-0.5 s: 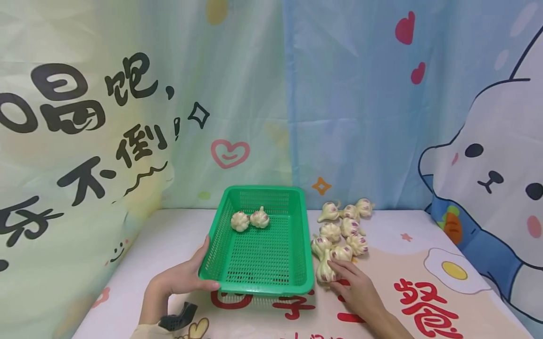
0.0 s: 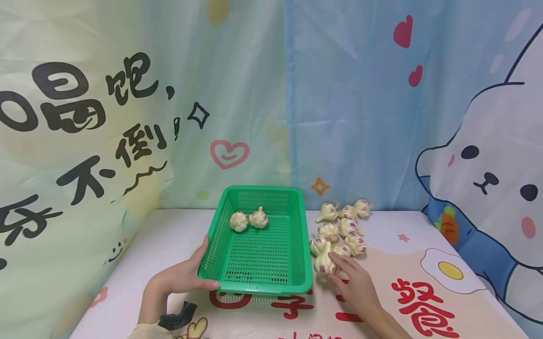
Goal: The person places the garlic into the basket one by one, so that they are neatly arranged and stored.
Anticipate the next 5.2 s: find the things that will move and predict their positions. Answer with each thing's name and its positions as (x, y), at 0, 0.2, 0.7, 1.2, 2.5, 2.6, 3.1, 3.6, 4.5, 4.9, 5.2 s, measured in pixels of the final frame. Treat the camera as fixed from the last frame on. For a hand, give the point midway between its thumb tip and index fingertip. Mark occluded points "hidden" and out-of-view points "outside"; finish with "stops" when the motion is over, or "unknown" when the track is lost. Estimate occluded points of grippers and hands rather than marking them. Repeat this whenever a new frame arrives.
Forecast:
white garlic bulb with purple streaks: (324, 262) (326, 255) (320, 244) (300, 232) (285, 216) (284, 217) (279, 217) (278, 218) (275, 219) stops
right hand: (332, 262) (334, 255) (327, 242) (308, 230) (294, 211) (292, 212) (286, 212) (285, 212) stops

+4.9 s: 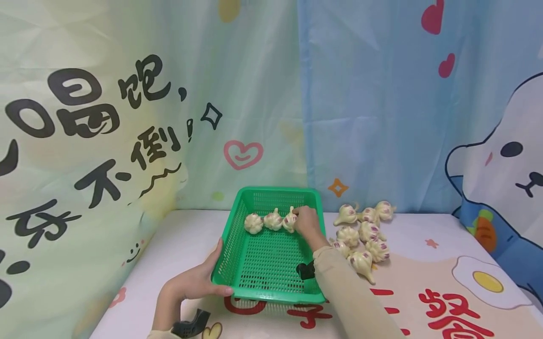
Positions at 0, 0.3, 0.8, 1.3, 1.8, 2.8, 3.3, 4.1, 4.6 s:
right hand: (299, 216) (298, 217) (299, 219) (299, 218) (296, 217) (317, 199) (358, 221) (392, 235) (390, 242)

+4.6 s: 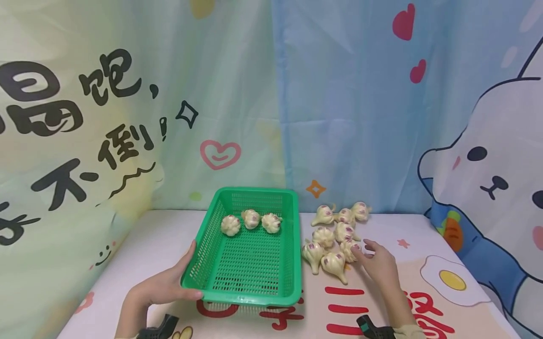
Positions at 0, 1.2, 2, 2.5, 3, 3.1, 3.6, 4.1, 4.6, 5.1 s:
white garlic bulb with purple streaks: (350, 250) (351, 249) (354, 248) (355, 246) (356, 243) (356, 242) (355, 239) (352, 236) (346, 235) (340, 234)
right hand: (363, 243) (357, 244) (361, 243) (363, 242) (363, 239) (363, 239) (361, 234) (357, 232) (352, 231) (347, 231)

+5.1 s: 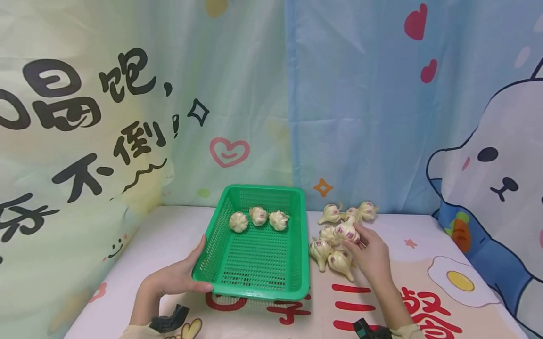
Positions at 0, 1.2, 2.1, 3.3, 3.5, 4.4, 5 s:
white garlic bulb with purple streaks: (347, 233) (310, 215) (271, 208) (244, 227) (241, 230) (238, 239) (238, 239)
right hand: (354, 229) (317, 211) (277, 205) (253, 222) (250, 226) (247, 235) (247, 236)

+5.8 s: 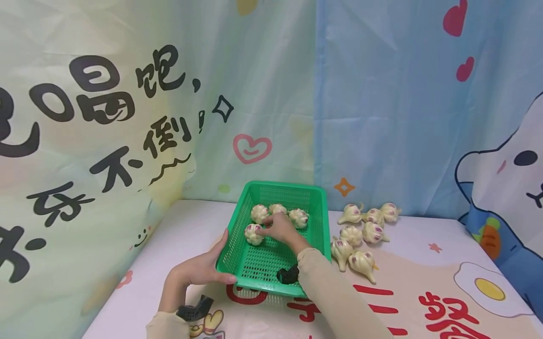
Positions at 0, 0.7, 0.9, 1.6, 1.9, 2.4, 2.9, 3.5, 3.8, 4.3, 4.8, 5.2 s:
right hand: (266, 225) (262, 219) (266, 218) (320, 218) (354, 216) (383, 225) (384, 230) (379, 229) (380, 231) (386, 232) (384, 232) (380, 230)

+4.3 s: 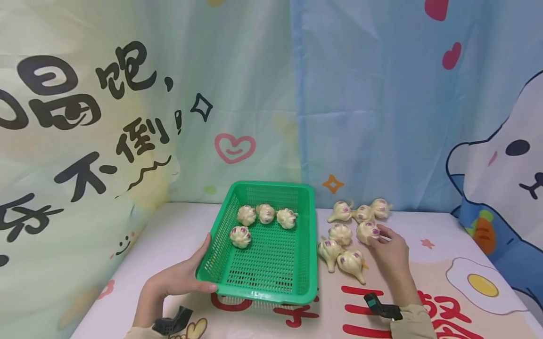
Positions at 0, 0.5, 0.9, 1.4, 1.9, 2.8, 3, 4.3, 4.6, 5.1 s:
white garlic bulb with purple streaks: (367, 233) (366, 234) (365, 233) (366, 234) (365, 233) (366, 230) (366, 228) (348, 218) (346, 215) (340, 216)
right hand: (376, 229) (375, 230) (370, 228) (372, 228) (372, 229) (372, 227) (372, 226) (356, 216) (354, 214) (348, 215)

